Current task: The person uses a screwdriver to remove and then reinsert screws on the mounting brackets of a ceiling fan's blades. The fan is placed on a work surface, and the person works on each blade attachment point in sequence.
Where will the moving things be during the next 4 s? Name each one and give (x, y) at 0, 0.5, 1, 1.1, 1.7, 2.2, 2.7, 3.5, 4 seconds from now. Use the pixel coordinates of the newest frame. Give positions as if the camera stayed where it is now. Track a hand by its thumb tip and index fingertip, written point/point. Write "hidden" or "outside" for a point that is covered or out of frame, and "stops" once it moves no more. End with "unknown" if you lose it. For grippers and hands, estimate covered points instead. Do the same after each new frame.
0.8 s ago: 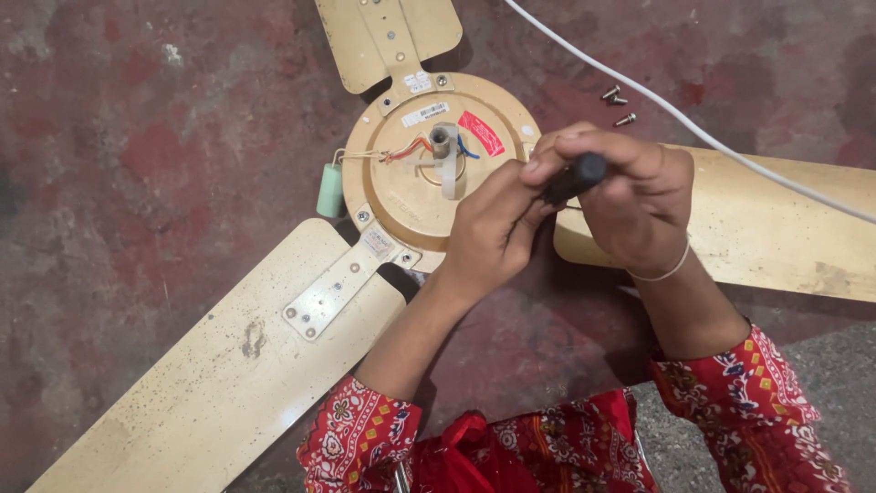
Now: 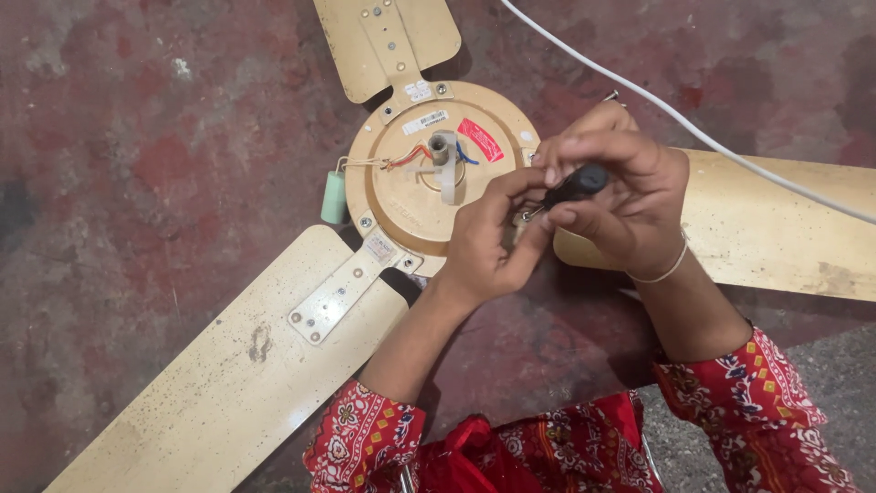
left hand: (549, 217)/(541, 176) (548, 225)/(541, 178) (557, 218)/(546, 177) (555, 213)/(549, 179) (547, 206)/(549, 179) (544, 198)/(546, 184) (551, 207)/(547, 170) (533, 202)/(540, 166) (544, 207)/(547, 171)
right hand: (557, 212)/(561, 148) (558, 215)/(561, 172) (565, 216)/(568, 153) (562, 217)/(567, 161) (567, 211)/(573, 156) (556, 206)/(580, 154) (572, 216)/(579, 153) (569, 209)/(568, 147) (577, 206)/(573, 154)

